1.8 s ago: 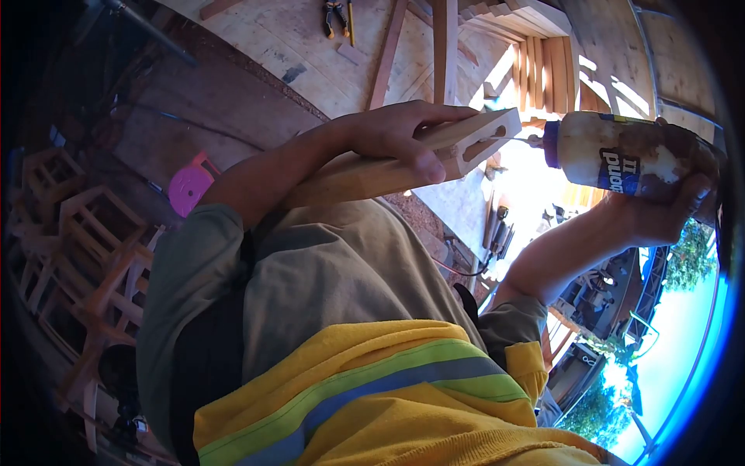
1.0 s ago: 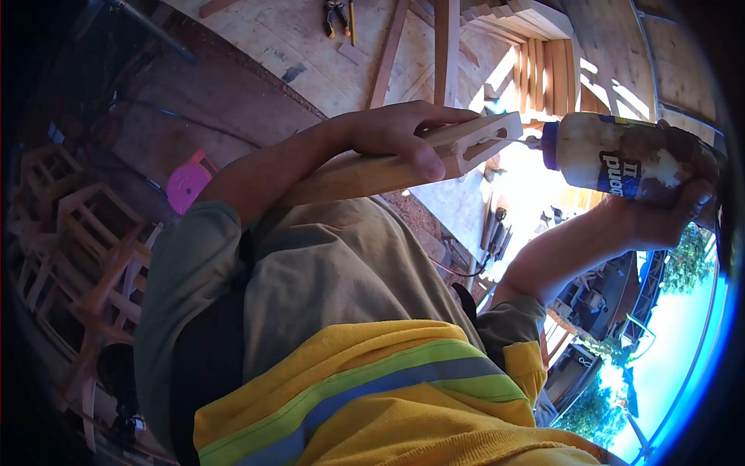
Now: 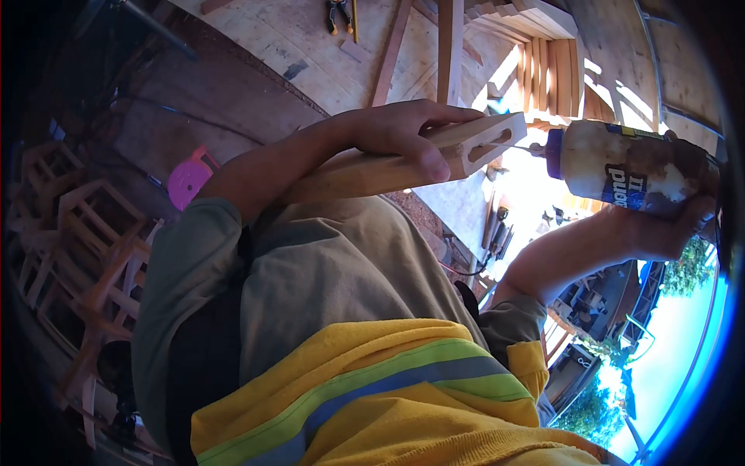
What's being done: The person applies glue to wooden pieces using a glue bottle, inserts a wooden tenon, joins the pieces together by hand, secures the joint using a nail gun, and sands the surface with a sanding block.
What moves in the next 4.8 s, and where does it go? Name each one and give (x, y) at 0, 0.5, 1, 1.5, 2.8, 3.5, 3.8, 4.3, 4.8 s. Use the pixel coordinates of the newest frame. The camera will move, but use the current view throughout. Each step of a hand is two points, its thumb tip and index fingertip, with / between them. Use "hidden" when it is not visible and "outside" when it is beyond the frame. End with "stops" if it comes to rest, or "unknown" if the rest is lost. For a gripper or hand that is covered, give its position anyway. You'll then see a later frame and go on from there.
wood glue bottle with blue cap: (631, 167) (631, 167) (632, 168) (629, 166) (631, 177) (630, 186) (630, 189) (628, 204) (626, 214)
curved mitered wooden piece with mortise: (396, 169) (398, 168) (398, 167) (396, 167) (398, 171) (399, 175) (398, 176) (395, 183) (396, 188)

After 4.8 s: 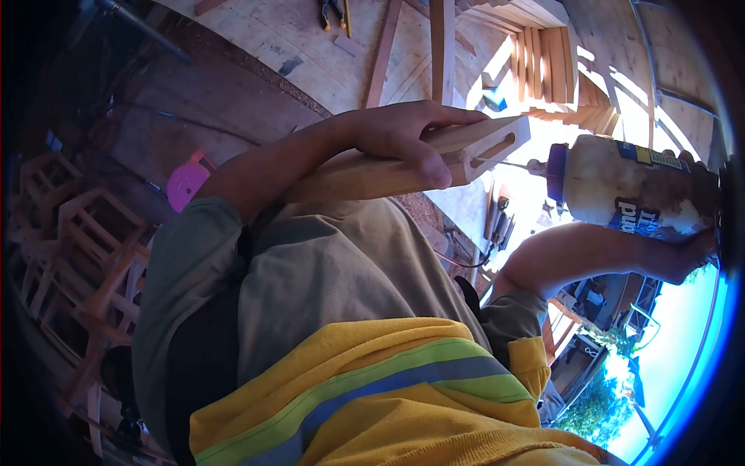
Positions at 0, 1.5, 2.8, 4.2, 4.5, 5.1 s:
wood glue bottle with blue cap: (629, 186) (619, 198) (627, 188) (607, 166) (601, 165) (601, 164)
curved mitered wooden piece with mortise: (396, 172) (413, 182) (419, 182) (416, 171) (419, 172) (420, 159)
left hand: (438, 189)/(482, 126) (448, 201)/(491, 139) (456, 198)/(491, 143) (455, 184)/(486, 134) (462, 184)/(491, 133) (460, 172)/(487, 124)
right hand: (714, 244)/(711, 208) (700, 248)/(707, 210) (678, 213)/(691, 205) (659, 187)/(663, 172) (652, 185)/(652, 164) (648, 183)/(645, 162)

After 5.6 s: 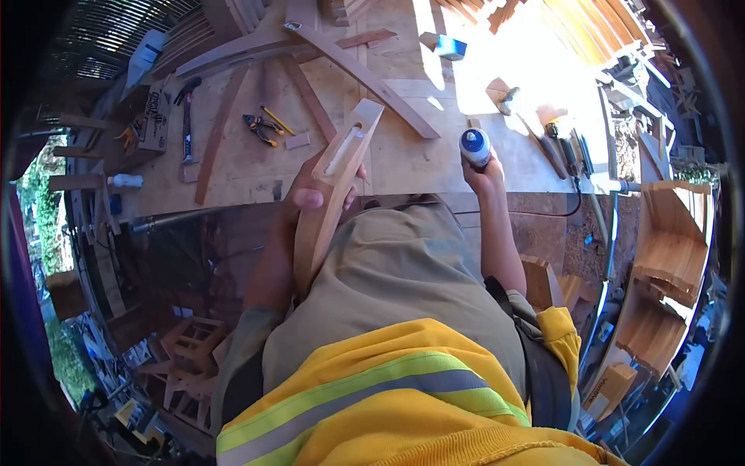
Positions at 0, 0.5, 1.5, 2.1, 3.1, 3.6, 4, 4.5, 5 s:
wood glue bottle with blue cap: (475, 148) (480, 78) (416, 58) stops
curved mitered wooden piece with mortise: (328, 189) (381, 135) (271, 127) (241, 107) (298, 76) (300, 61) stops
small flat wooden tenon: (474, 122) (474, 122) (474, 122) (474, 122) (334, 27) (328, 31) stops
left hand: (319, 197)/(361, 146) (381, 136)/(396, 99) (266, 122)/(292, 84) (231, 109)/(260, 85) (322, 85)/(282, 26) (333, 83)/(272, 23) stops
right hand: (490, 142)/(479, 134) (471, 83)/(461, 81) (361, 76)/(373, 54) (460, 122)/(471, 114) (334, 24)/(341, 6) (322, 30)/(330, 16) (321, 27)/(326, 10) stops

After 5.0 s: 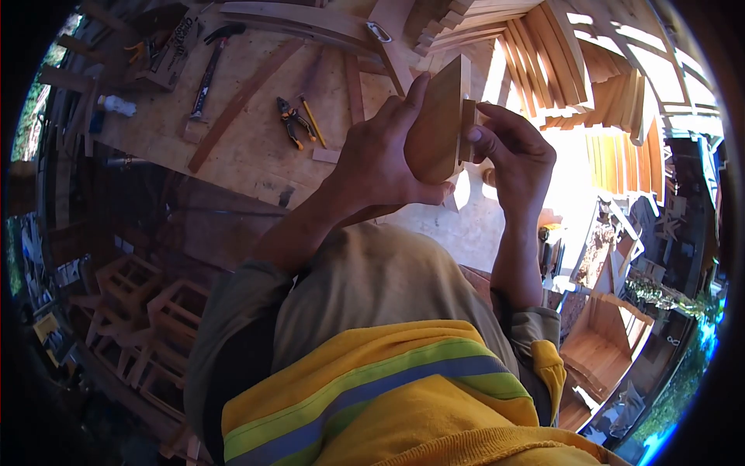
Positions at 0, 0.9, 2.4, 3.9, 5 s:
curved mitered wooden piece with mortise: (427, 142) (408, 143) (331, 106) (338, 81) (329, 172)
curved mitered wooden piece with mortise: (398, 66) (398, 66) (411, 105) (529, 180) (528, 241)
small flat wooden tenon: (467, 129) (442, 111) (354, 71) (421, 55) (381, 184)
left hand: (444, 189)/(422, 72) (424, 184)/(421, 77) (359, 121)/(312, 47) (347, 159)/outside (320, 221)/(386, 101)
right hand: (468, 133)/(477, 108) (485, 148)/(496, 123) (411, 111)/(409, 106) (521, 255)/(507, 203) (540, 269)/(514, 266)

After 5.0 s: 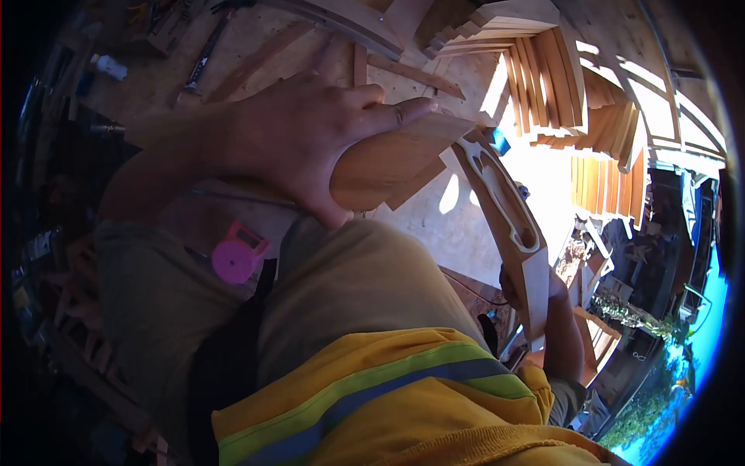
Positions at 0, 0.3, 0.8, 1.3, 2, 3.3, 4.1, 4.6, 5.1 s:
curved mitered wooden piece with mortise: (361, 163) (363, 158) (288, 118) (373, 113) (443, 112) (461, 164) (446, 195) (434, 187) (428, 188)
curved mitered wooden piece with mortise: (524, 250) (520, 246) (524, 242) (528, 223) (492, 202) (481, 214) (478, 230) (473, 213) (465, 205)
small flat wooden tenon: (416, 183) (409, 173) (412, 145) (414, 118) (488, 118) hidden hidden hidden hidden
left hand: (340, 213)/(432, 101) (349, 196)/(420, 107) (344, 172)/(415, 117) (359, 165)/(401, 57) (412, 155)/(485, 40) (445, 188)/(490, 110) (449, 220)/(459, 166) (443, 210)/(440, 158) (435, 207)/(431, 163)
right hand: (533, 277)/(507, 273) (536, 255)/(509, 268) (534, 245)/(508, 265) (535, 258)/(516, 243) (496, 234)/(488, 206) (486, 231)/(482, 219) (477, 235)/(474, 226) (467, 228)/(478, 199) (458, 223)/(475, 191)

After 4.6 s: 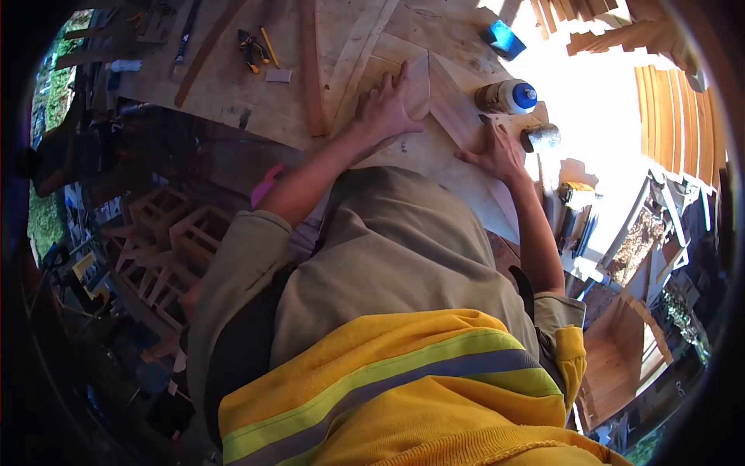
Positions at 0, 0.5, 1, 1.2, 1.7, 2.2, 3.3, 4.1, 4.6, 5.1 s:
curved mitered wooden piece with mortise: (471, 134) (459, 123) (457, 117) (455, 116) (454, 116) (453, 114) (453, 115) (452, 114) (452, 114) (446, 103)
left hand: (420, 128)/(404, 62) (414, 126)/(394, 70) (413, 126)/(395, 75) (413, 125)/(395, 74) (415, 125)/(395, 73) (414, 122)/(398, 71) stops
right hand: (459, 154)/(483, 117) (451, 148)/(474, 105) (450, 139)/(470, 106) (451, 138)/(470, 104) (450, 136)/(469, 103) (448, 135)/(466, 95) (449, 140)/(462, 98) (449, 138)/(461, 97) (447, 137)/(462, 97) (434, 124)/(456, 89)

